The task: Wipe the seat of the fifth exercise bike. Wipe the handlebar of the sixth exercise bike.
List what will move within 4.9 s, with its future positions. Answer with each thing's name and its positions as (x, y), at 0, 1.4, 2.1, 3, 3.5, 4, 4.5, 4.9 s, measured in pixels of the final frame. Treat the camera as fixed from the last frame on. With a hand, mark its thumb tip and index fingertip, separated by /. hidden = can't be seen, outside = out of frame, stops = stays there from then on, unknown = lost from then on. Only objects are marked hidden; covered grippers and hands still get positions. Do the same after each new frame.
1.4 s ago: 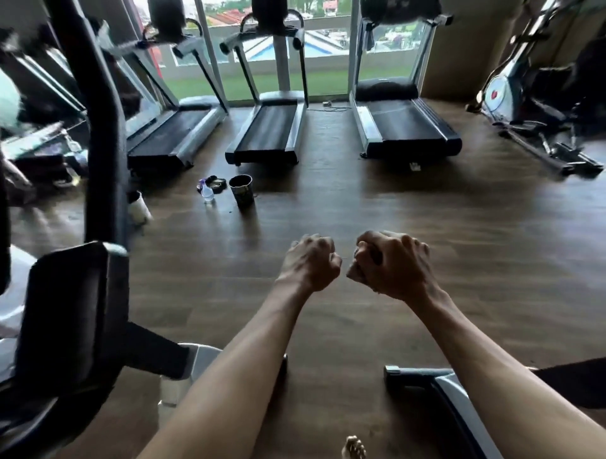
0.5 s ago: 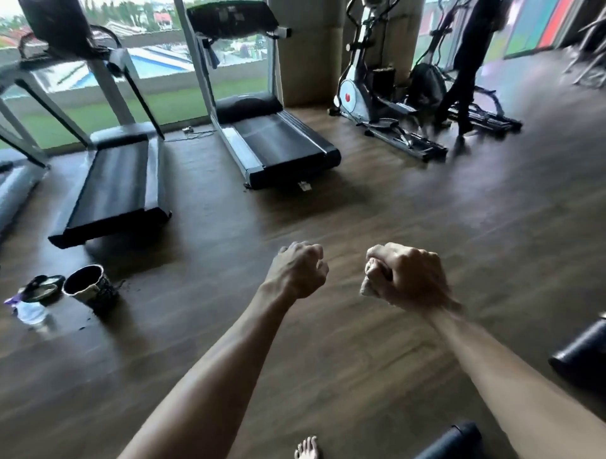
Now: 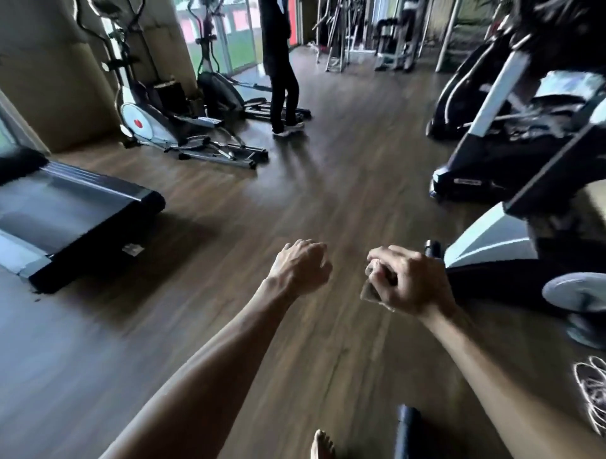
gray cleaning cloth: (375, 285) outside outside outside outside hidden outside outside
left hand: (329, 260)/(322, 263) outside outside outside unknown
right hand: (374, 264)/(372, 260) outside outside outside unknown

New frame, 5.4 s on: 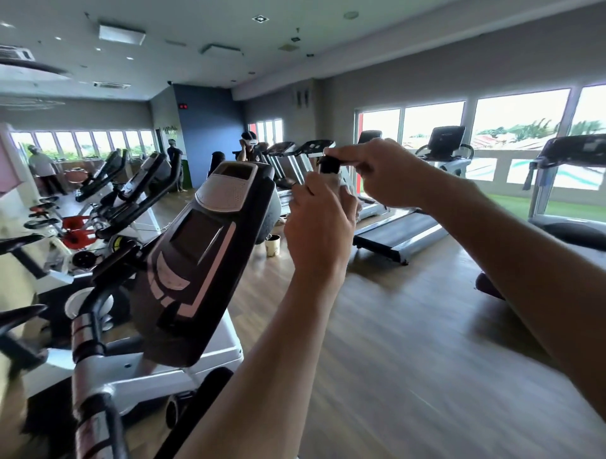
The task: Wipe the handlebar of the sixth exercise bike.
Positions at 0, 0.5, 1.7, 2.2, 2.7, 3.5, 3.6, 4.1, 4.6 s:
gray cleaning cloth: (347, 202) (335, 181) (332, 183) (327, 209) (328, 210) (332, 241) (327, 238) (329, 204) (338, 203)
left hand: (343, 188)/(314, 194) (342, 182)/(317, 189) (343, 182)/(315, 183) (338, 217)/(309, 221) (339, 212)/(310, 213) (332, 215)/(306, 218) (325, 210)/(302, 215) (335, 168)/(310, 177) (345, 172)/(315, 176)
right hand: (366, 172)/(327, 150) (336, 164)/(317, 155) (344, 166)/(320, 160) (347, 160)/(318, 154) (349, 162)/(321, 155) (355, 165)/(320, 153) (354, 165)/(319, 154) (357, 166)/(318, 156) (331, 158)/(316, 156)

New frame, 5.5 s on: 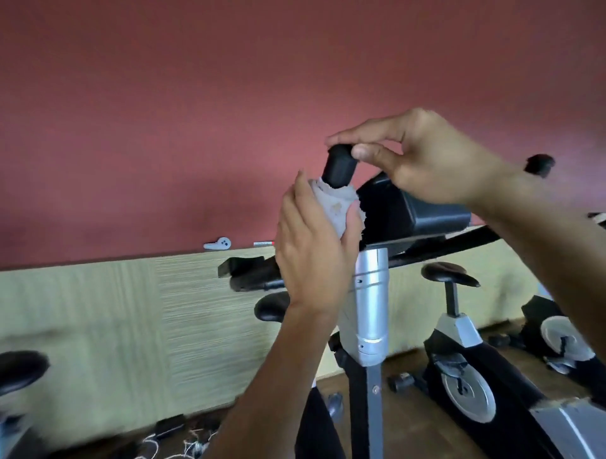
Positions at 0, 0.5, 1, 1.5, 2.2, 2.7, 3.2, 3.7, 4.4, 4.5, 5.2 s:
gray cleaning cloth: (335, 205) (336, 202) (335, 201) (335, 194) (329, 220) (331, 237) (329, 235) (326, 244) (304, 266) (306, 260) (291, 265)
left hand: (350, 194)/(301, 173) (352, 187)/(298, 171) (354, 183)/(302, 158) (352, 184)/(301, 153) (339, 212)/(292, 188) (327, 222)/(286, 194) (325, 213)/(294, 196) (334, 230)/(292, 205) (319, 264)/(288, 222) (324, 269)/(297, 222) (309, 277)/(301, 241)
right hand: (354, 150)/(329, 142) (351, 145)/(328, 145) (348, 147)/(329, 144) (353, 148)/(330, 148) (345, 147)/(326, 146) (347, 146)/(325, 145) (347, 145)/(326, 144) (348, 146)/(327, 146) (333, 233)/(309, 219) (330, 231)/(311, 215) (301, 238)/(310, 229)

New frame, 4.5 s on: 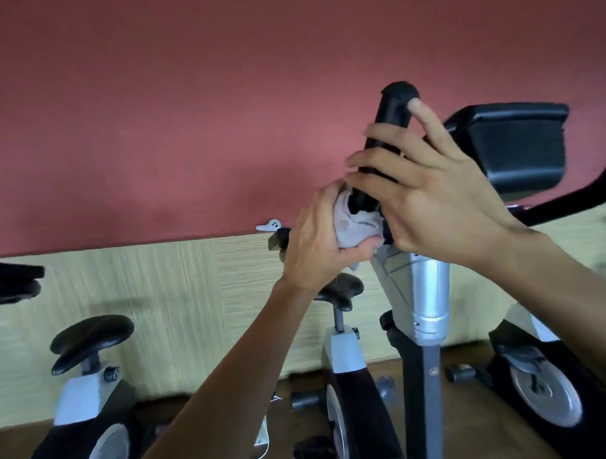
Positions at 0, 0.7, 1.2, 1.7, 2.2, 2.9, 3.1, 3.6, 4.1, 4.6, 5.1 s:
gray cleaning cloth: (356, 224) (341, 230) (350, 230) (340, 219) (334, 225) (293, 252) (294, 247) (290, 250) (283, 257) stops
left hand: (376, 233)/(346, 184) (360, 241)/(350, 205) (368, 240)/(337, 206) (373, 235)/(314, 195) (368, 235)/(308, 204) (313, 258)/(279, 236) (315, 250)/(279, 231) (306, 252)/(268, 232) (295, 259)/(265, 242) (292, 262)/(265, 244) (288, 263)/(264, 245)
right hand: (384, 186)/(361, 172) (351, 198)/(360, 189) (392, 230)/(358, 176) (363, 222)/(348, 179) (360, 240)/(344, 195) (323, 266)/(298, 226) (326, 262)/(301, 224) (316, 271)/(307, 225) (305, 249)/(297, 223) (295, 247)/(293, 222) (291, 255)/(295, 223)

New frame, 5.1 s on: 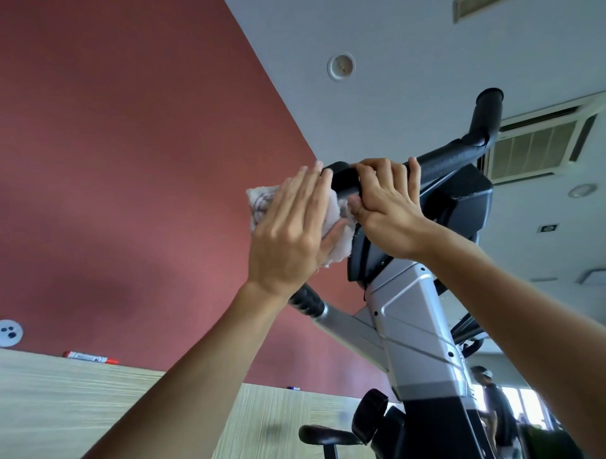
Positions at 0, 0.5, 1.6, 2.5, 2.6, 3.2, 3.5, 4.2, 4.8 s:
gray cleaning cloth: (303, 220) (291, 231) (289, 235) (341, 142) (361, 135) (475, 133) (464, 141) (450, 141) (434, 149)
left hand: (333, 213)/(304, 173) (321, 218)/(295, 180) (316, 218)/(305, 184) (353, 125)/(349, 143) (375, 120)/(373, 137) (474, 115)/(460, 144) (456, 133)/(440, 163) (434, 137)/(425, 166) (421, 141)/(417, 168)
right hand: (354, 194)/(351, 170) (353, 190)/(353, 165) (369, 205)/(369, 176) (413, 154)/(387, 149) (435, 117)/(414, 122) (488, 114)/(473, 129) (483, 123)/(471, 137) (478, 127)/(464, 144) (486, 134)/(470, 150)

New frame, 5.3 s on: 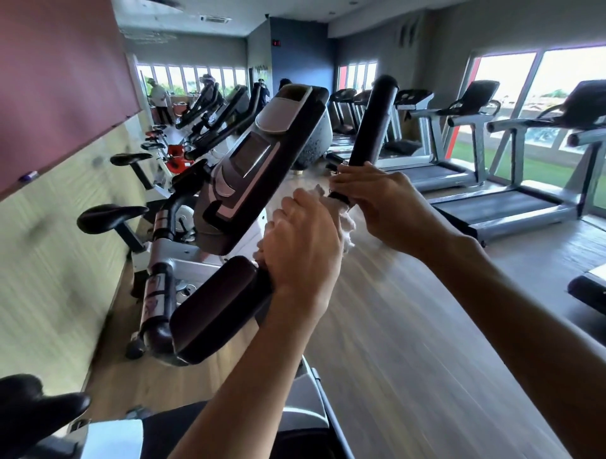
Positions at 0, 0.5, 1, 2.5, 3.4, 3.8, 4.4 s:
gray cleaning cloth: (331, 214) (335, 212) (326, 232) (253, 299) (230, 306) (252, 282) (235, 302)
left hand: (323, 201)/(304, 211) (330, 198)/(309, 207) (313, 185)/(302, 207) (233, 274)/(232, 237) (232, 308)/(227, 255) (277, 252)/(268, 245) (243, 297)/(228, 249)
right hand: (353, 192)/(334, 185) (353, 192)/(335, 187) (360, 199)/(332, 185) (302, 259)/(301, 210) (286, 256)/(285, 229) (314, 264)/(288, 232) (311, 276)/(287, 232)

